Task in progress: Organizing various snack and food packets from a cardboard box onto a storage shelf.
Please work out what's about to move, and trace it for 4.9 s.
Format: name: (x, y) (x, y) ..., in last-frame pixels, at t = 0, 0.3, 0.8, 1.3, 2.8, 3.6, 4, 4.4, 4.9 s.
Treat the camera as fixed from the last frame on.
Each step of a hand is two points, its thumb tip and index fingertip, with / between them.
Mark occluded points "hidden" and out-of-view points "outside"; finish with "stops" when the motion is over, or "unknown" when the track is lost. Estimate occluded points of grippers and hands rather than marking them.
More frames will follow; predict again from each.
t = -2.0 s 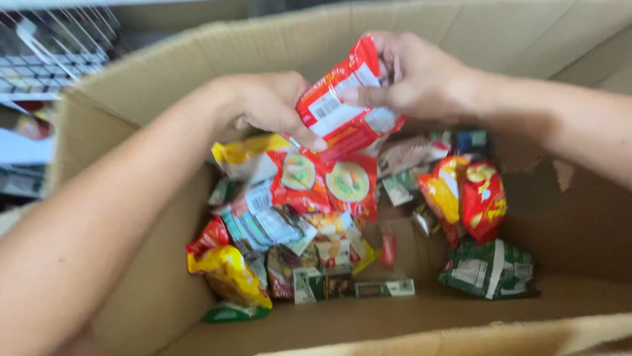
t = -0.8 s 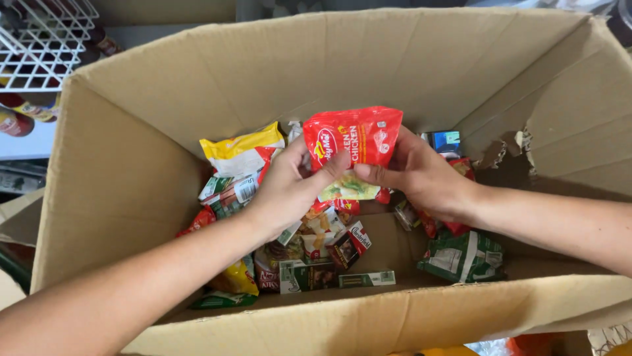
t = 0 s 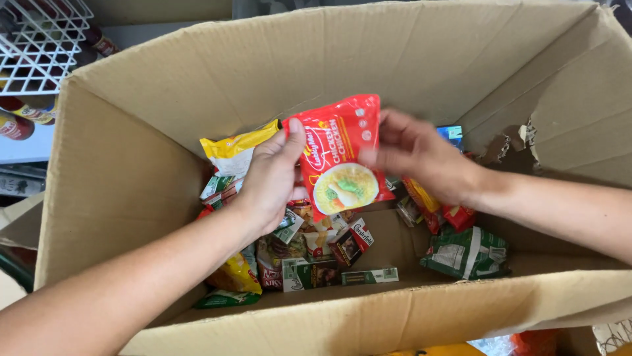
red Lucky Me chicken noodle packet: (338, 155) (363, 118) (347, 123) (350, 150) (358, 114) (339, 134) (349, 127) (345, 122) (342, 123)
left hand: (296, 123)/(322, 132) (336, 156)/(332, 132) (339, 193)/(344, 170) (335, 192)/(338, 161) (296, 124)/(303, 120) (278, 101)/(287, 112) (314, 133)/(314, 114) (318, 147)/(323, 125) (286, 106)/(311, 102)
right hand: (368, 144)/(354, 128) (372, 141)/(357, 124) (366, 174)/(355, 113) (379, 125)/(367, 102) (372, 135)/(355, 116) (402, 85)/(353, 104) (420, 67)/(356, 82) (371, 159)/(355, 126) (372, 160)/(357, 118)

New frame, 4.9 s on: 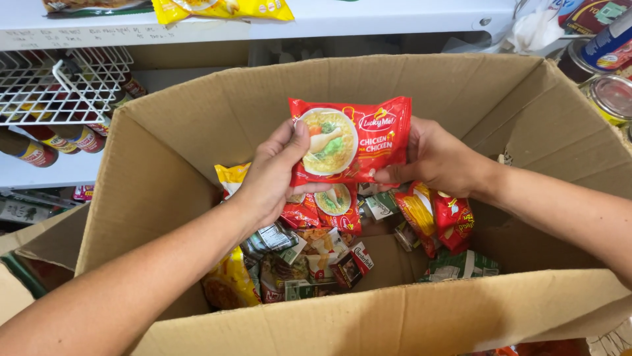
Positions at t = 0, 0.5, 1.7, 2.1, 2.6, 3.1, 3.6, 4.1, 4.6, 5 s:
red Lucky Me chicken noodle packet: (351, 141) (348, 148) (350, 151) (339, 142) (344, 148) (361, 167) (363, 159) (356, 168) (354, 185) (350, 181)
left hand: (303, 126)/(323, 124) (299, 127)/(320, 128) (298, 143)/(300, 149) (305, 141)/(299, 133) (314, 147)/(308, 137) (307, 140)/(323, 148) (313, 152)/(318, 157) (305, 149)/(315, 152) (300, 142)/(321, 156) (290, 138)/(309, 155)
right hand: (377, 174)/(363, 138) (405, 105)/(362, 118) (415, 101)/(368, 115) (377, 186)/(360, 171) (385, 193)/(375, 180) (376, 169)/(357, 143) (380, 160)/(367, 135) (375, 165)/(359, 149) (392, 131)/(353, 153) (387, 154)/(353, 158)

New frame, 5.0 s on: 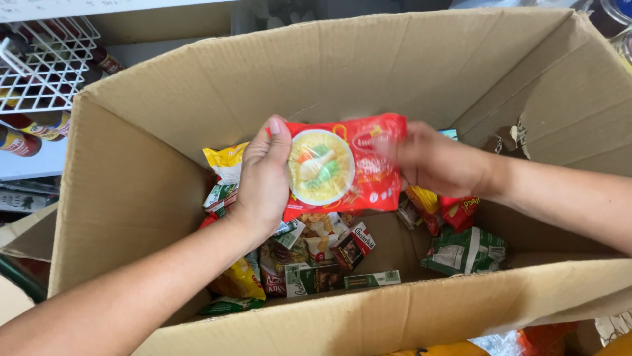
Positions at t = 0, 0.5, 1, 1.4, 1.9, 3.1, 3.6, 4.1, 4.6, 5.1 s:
red Lucky Me chicken noodle packet: (344, 165) (345, 144) (350, 144) (351, 149) (345, 145) (335, 157) (297, 82) outside outside outside
left hand: (275, 121)/(297, 139) (338, 174)/(335, 138) (335, 179)/(338, 138) (287, 115)/(300, 109) (286, 123)/(297, 124) (335, 157)/(315, 128) (297, 142)/(234, 36) outside outside outside
right hand: (383, 134)/(347, 140) (369, 167)/(352, 146) (374, 178)/(355, 152) (368, 180)/(353, 153) (366, 179)/(348, 150) (378, 143)/(364, 115) (350, 149)/(330, 65) outside outside outside

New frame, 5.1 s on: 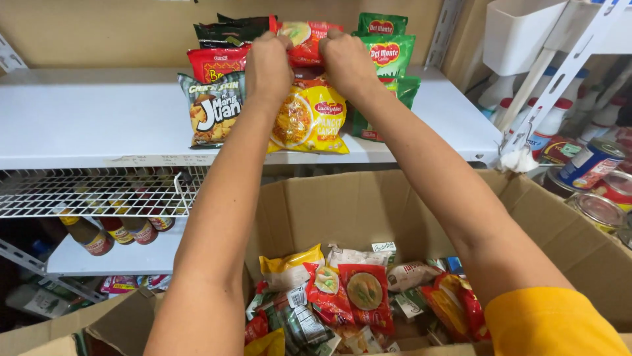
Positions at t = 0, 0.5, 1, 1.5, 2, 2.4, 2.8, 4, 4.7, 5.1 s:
red Lucky Me chicken noodle packet: (307, 43) (296, 35) (295, 35) (297, 38) (296, 39) (297, 38) (298, 37) (305, 53) hidden hidden
left hand: (279, 65)/(289, 44) (289, 67)/(287, 50) (301, 69)/(290, 46) (302, 71)/(291, 48) (300, 72)/(289, 48) (300, 71)/(290, 48) (299, 73)/(288, 55) (300, 60)/(302, 41) (291, 288)/(293, 273) (298, 265)/(296, 261)
right hand: (334, 63)/(329, 58) (324, 74)/(319, 43) (304, 71)/(310, 48) (304, 73)/(311, 47) (302, 71)/(307, 43) (303, 73)/(308, 49) (305, 74)/(310, 50) (348, 74)/(343, 48) (379, 239)/(373, 230) (372, 258)/(386, 256)

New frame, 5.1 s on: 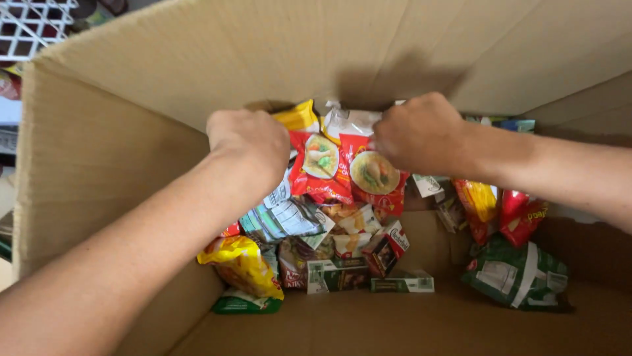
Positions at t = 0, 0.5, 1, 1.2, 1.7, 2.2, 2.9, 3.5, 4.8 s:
red Lucky Me chicken noodle packet: (374, 175) (372, 175) (366, 147) (413, 115) (482, 82) (393, 164) (403, 175) (418, 178) (429, 183)
left hand: (262, 160)/(263, 153) (293, 165)/(281, 168) (336, 205)/(322, 147) (369, 213)/(383, 163) (361, 57)/(374, 69) (332, 148)/(349, 150) (348, 124)/(354, 119) (405, 203)/(389, 169) (367, 131)/(378, 132)
right hand: (378, 149)/(399, 146) (372, 159)/(403, 144) (394, 145)/(403, 136) (408, 59)/(426, 66) (554, 109)/(501, 64) (416, 203)/(395, 154) (432, 180)/(398, 147) (443, 160)/(416, 151) (453, 177)/(407, 143)

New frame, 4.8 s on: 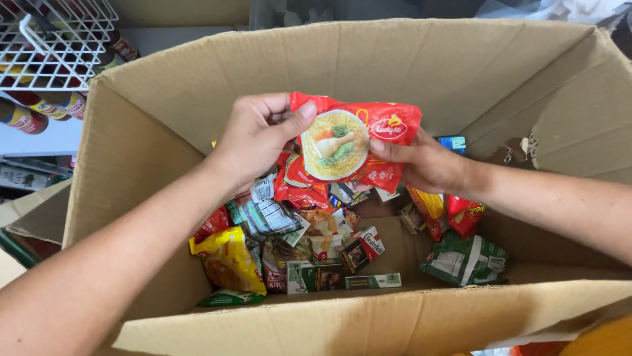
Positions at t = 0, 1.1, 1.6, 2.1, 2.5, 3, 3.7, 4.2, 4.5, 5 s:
red Lucky Me chicken noodle packet: (354, 142) (350, 125) (344, 168) (345, 167) (351, 151) (346, 143) (339, 156) (342, 121) (338, 125) (333, 131)
left hand: (312, 110)/(323, 113) (316, 132)/(328, 115) (332, 176)/(338, 161) (305, 126)/(326, 151) (339, 166)/(336, 133) (323, 172)/(328, 149) (310, 118)/(323, 125) (327, 161)/(320, 123) (320, 166)/(320, 122) (331, 164)/(311, 113)
right hand: (374, 141)/(348, 123) (371, 152)/(357, 123) (383, 119)/(343, 139) (387, 112)/(342, 128) (369, 133)/(351, 128) (358, 168)/(348, 138) (380, 110)/(340, 131) (369, 127)/(357, 100) (355, 165)/(350, 116) (352, 159)/(346, 122)

